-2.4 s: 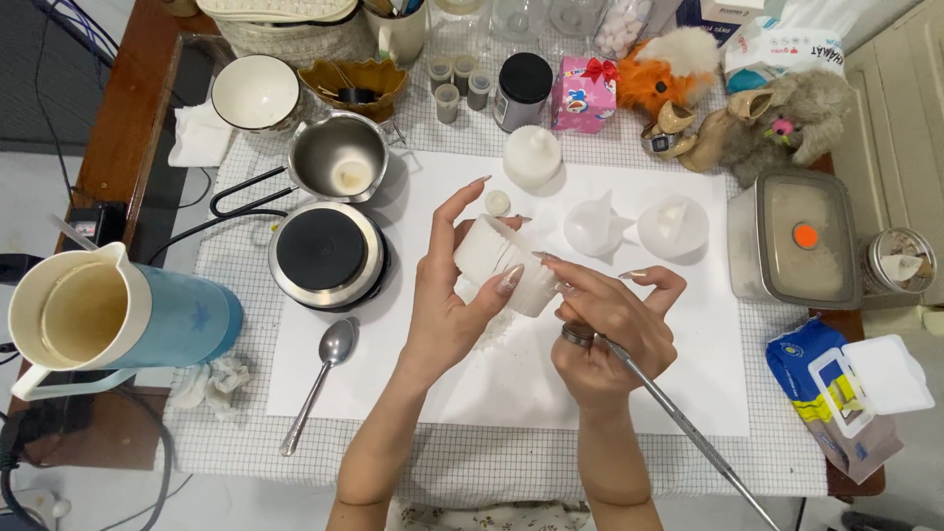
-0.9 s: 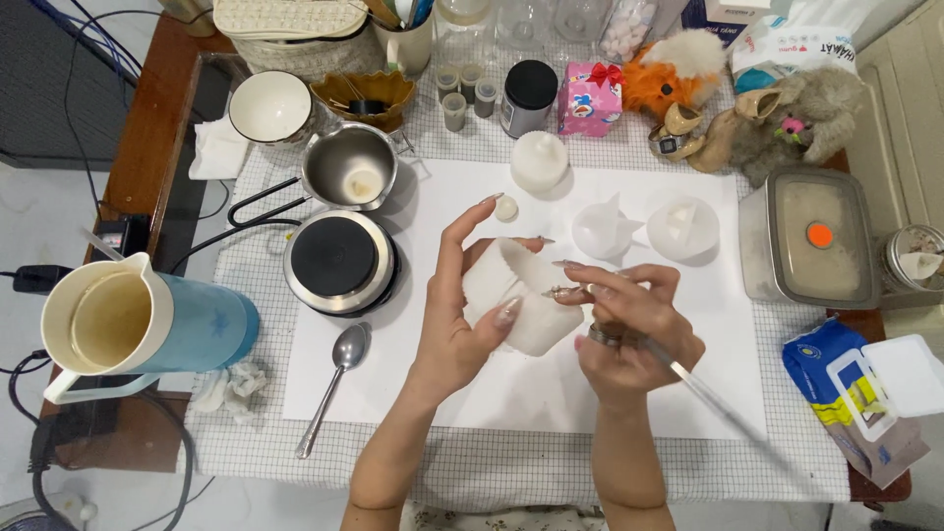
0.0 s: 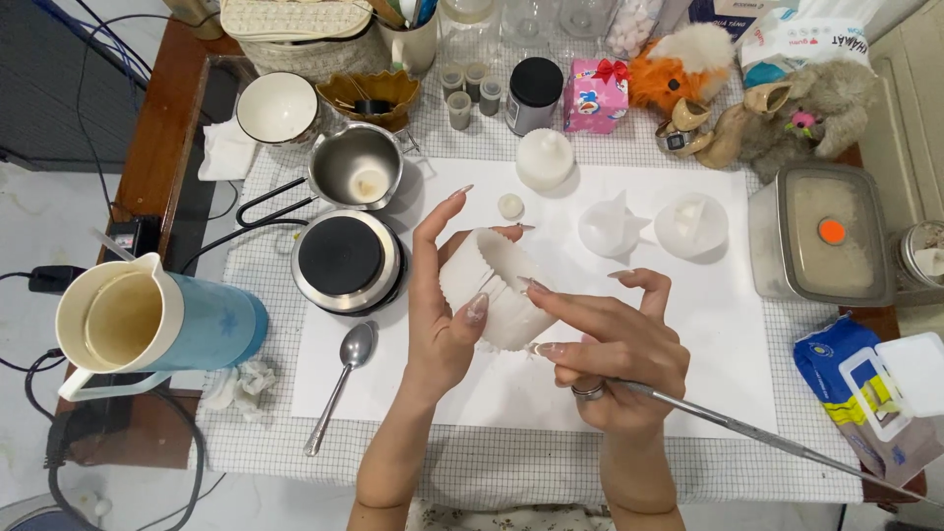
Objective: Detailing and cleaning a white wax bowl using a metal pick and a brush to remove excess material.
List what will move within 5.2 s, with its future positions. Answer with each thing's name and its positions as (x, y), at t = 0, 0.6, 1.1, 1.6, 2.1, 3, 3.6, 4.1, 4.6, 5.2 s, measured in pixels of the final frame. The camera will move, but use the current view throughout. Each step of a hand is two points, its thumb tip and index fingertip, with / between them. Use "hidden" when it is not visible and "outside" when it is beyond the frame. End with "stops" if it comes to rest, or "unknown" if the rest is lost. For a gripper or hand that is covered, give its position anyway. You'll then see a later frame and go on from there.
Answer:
white wax bowl: (499, 289) (513, 283) (525, 281) (502, 268) (496, 271) (535, 285) (516, 274) (534, 285) (551, 299) (524, 266)
long metal pick: (723, 422) (665, 445) (690, 422) (734, 400) (680, 419) (727, 418) (734, 419) (717, 437) (738, 404) (766, 407)
left hand: (480, 297)/(455, 186) (514, 301)/(474, 195) (529, 299)/(485, 196) (488, 271)/(456, 176) (496, 285)/(461, 189) (536, 303)/(502, 200) (510, 284)/(487, 196) (530, 307)/(503, 205) (552, 324)/(514, 211) (488, 283)/(511, 209)
right hand: (551, 380)/(545, 362) (547, 340)/(553, 342) (590, 314)/(587, 325) (559, 350)/(553, 341) (583, 323)/(544, 342) (594, 323)/(598, 326) (584, 333)/(557, 342) (575, 332)/(579, 336) (620, 326)/(624, 325) (665, 345)/(655, 342)

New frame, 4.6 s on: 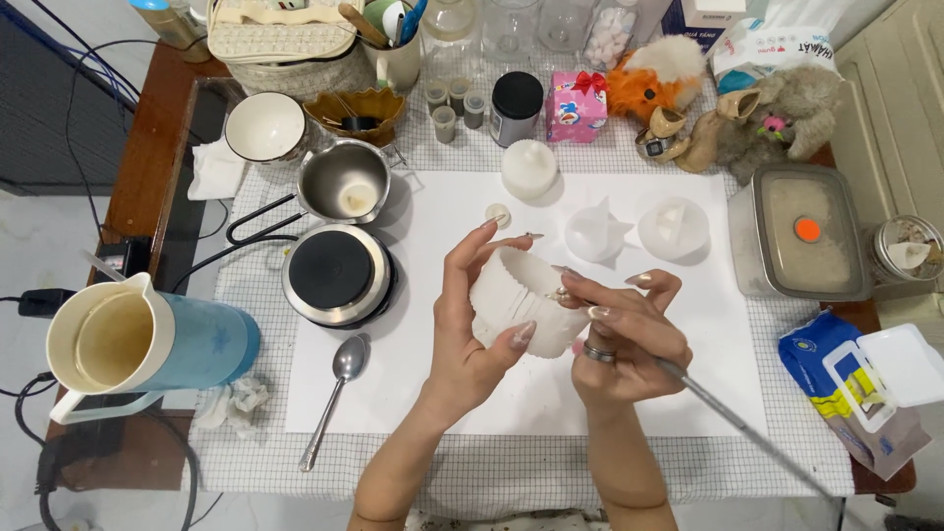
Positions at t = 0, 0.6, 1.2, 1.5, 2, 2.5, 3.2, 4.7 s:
white wax bowl: (528, 302) (501, 272) (500, 284) (503, 292) (508, 293) (518, 305) (491, 291) (491, 283)
long metal pick: (705, 395) (733, 397) (669, 420) (662, 429) (678, 427) (679, 433) (645, 426) (667, 416)
left hand: (529, 327)/(491, 219) (466, 289)/(489, 217) (491, 319)/(476, 223) (510, 326)/(486, 223) (521, 319)/(500, 223) (522, 327)/(499, 228) (445, 318)/(473, 222) (469, 295)/(468, 208)
right hand: (592, 325)/(598, 324) (637, 342)/(630, 340) (582, 363)/(567, 346) (573, 360)/(570, 361) (578, 338)/(560, 348) (578, 349)/(568, 355) (561, 395)/(571, 373) (574, 336)/(554, 357)

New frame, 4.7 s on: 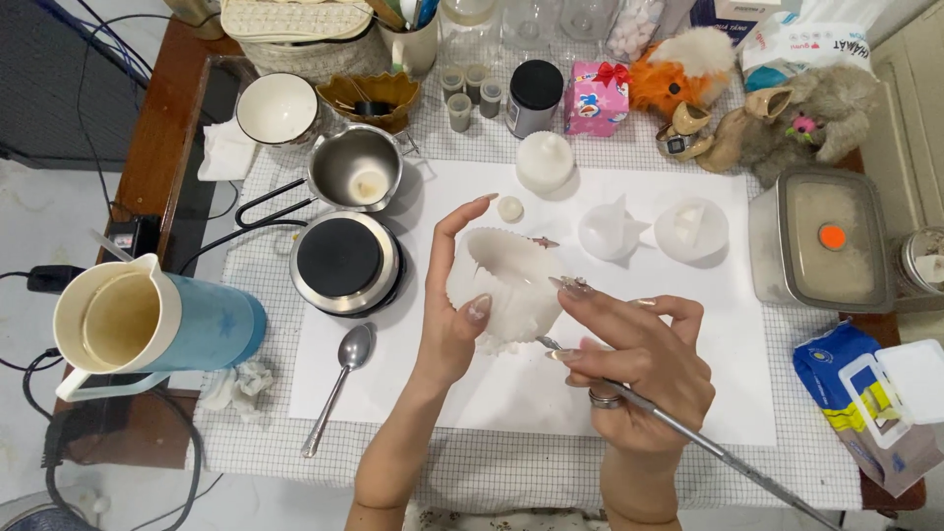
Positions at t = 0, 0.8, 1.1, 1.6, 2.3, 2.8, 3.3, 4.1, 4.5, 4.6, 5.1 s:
white wax bowl: (510, 285) (516, 300) (532, 300) (519, 287) (530, 290) (510, 278) (535, 291) (511, 277) (529, 283) (532, 285) (509, 273)
long metal pick: (692, 435) (668, 448) (696, 441) (745, 455) (744, 394) (697, 435) (712, 435) (685, 442) (726, 411) (767, 384) (696, 428)
left hand: (488, 298)/(488, 204) (506, 332)/(492, 219) (529, 318)/(510, 218) (503, 301)/(485, 205) (521, 293)/(507, 203) (502, 285)/(490, 197) (527, 299)/(515, 199) (506, 284)/(498, 192) (512, 282)/(506, 195) (512, 278)/(508, 192) (486, 273)/(471, 185)
right hand: (595, 345)/(572, 365) (591, 371)/(592, 379) (610, 342)/(605, 357) (602, 351)/(573, 359) (616, 333)/(627, 335) (583, 326)/(559, 351) (602, 315)/(593, 343) (546, 338)/(547, 353) (594, 310)/(588, 332) (611, 306)/(604, 318) (545, 335)/(546, 344)

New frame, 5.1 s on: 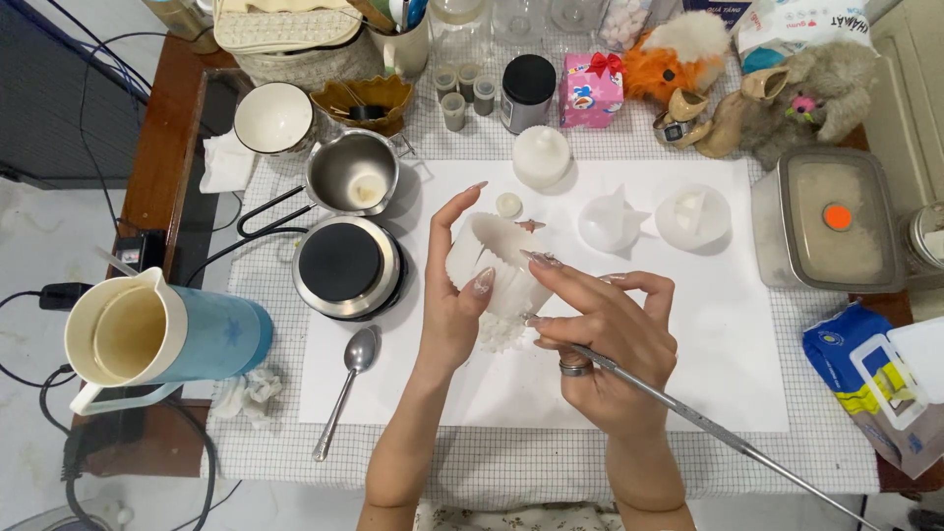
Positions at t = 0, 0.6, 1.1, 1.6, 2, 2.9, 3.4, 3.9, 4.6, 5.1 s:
white wax bowl: (501, 268) (516, 288) (489, 272) (517, 283) (495, 277) (507, 285) (486, 277) (496, 290) (492, 279) (485, 279)
long metal pick: (690, 414) (755, 349) (669, 425) (690, 425) (720, 417) (672, 437) (688, 421) (652, 445) (709, 417) (659, 425)
left hand: (477, 270)/(461, 183) (502, 297)/(492, 189) (476, 293)/(465, 191) (499, 304)/(479, 195) (487, 294)/(466, 185) (494, 314)/(464, 200) (480, 303)/(447, 189) (495, 318)/(465, 212) (469, 295)/(461, 200) (466, 291)/(453, 196)
right hand: (537, 329)/(539, 337) (621, 291)/(619, 300) (526, 346)/(530, 350) (586, 305)/(579, 332) (538, 351)/(541, 351) (570, 323)/(559, 344) (529, 342)/(532, 350) (585, 341)/(565, 351) (564, 334)/(535, 353) (564, 337)/(526, 351)

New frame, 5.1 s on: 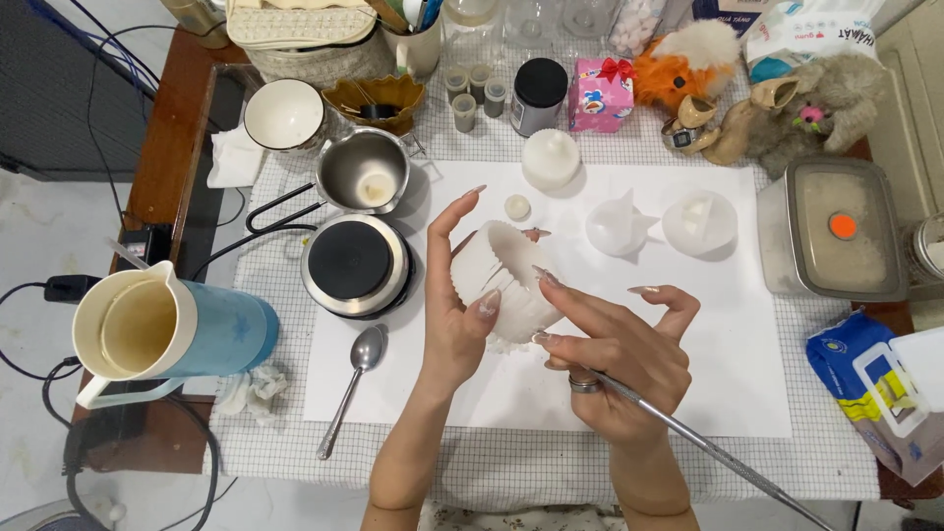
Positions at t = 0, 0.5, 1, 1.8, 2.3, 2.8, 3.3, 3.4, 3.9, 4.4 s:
white wax bowl: (507, 280) (509, 281) (535, 289) (508, 260) (522, 266) (527, 278) (526, 284) (528, 284) (544, 285) (556, 287)
long metal pick: (683, 429) (675, 436) (684, 445) (717, 310) (738, 399) (685, 427) (671, 441) (670, 438) (683, 433) (699, 431)
left hand: (493, 292)/(474, 197) (497, 293)/(476, 200) (521, 299)/(506, 199) (471, 271)/(451, 182) (495, 273)/(468, 185) (511, 291)/(479, 194) (522, 307)/(482, 207) (526, 306)/(491, 217) (549, 310)/(511, 224) (565, 315)/(523, 227)
right hand: (585, 340)/(547, 354) (586, 357)/(541, 355) (595, 334)/(580, 352) (666, 315)/(628, 307) (629, 353)/(626, 353) (594, 361)/(583, 367) (591, 351)/(583, 374) (598, 345)/(586, 368) (620, 336)/(614, 355) (628, 328)/(627, 351)

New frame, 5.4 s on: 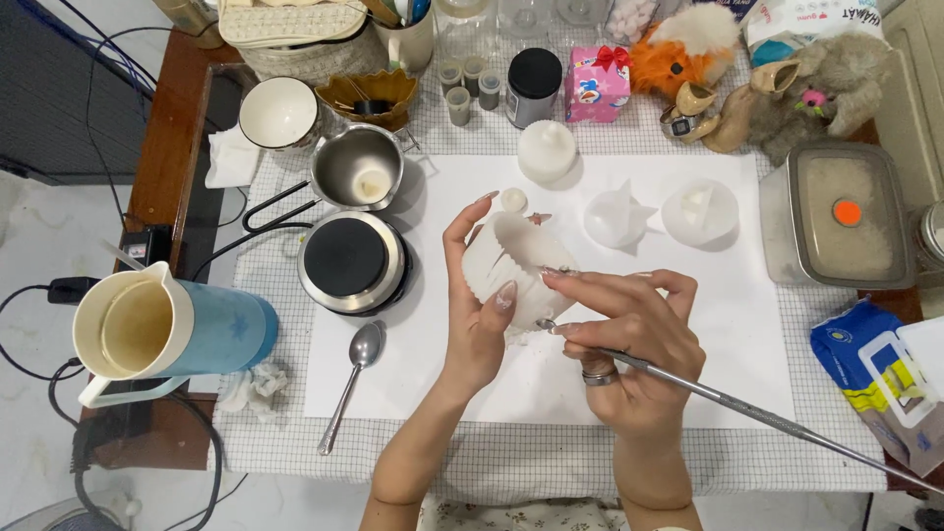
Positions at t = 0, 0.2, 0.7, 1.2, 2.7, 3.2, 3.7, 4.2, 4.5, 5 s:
white wax bowl: (521, 271) (523, 273) (535, 276) (510, 270) (358, 389) (348, 425) (361, 439) (422, 243) (450, 264) (473, 268)
long metal pick: (737, 404) (705, 425) (716, 392) (727, 417) (516, 457) (490, 449) (500, 447) (570, 373) (646, 372) (727, 347)
left hand: (516, 286)/(490, 204) (517, 286)/(496, 207) (524, 290)/(500, 204) (504, 308)/(471, 208) (300, 454)/(300, 347) (306, 501)/(301, 419) (319, 519)/(323, 436) (371, 230)/(380, 207) (378, 250)/(430, 200) (428, 263)/(465, 199)
right hand: (592, 323)/(574, 343) (591, 323)/(568, 342) (575, 311)/(578, 330) (639, 386)/(611, 342) (486, 452)/(495, 436) (477, 441)/(485, 434) (517, 426)/(506, 430) (484, 317)/(492, 316) (591, 302)/(599, 286) (639, 370)/(592, 318)

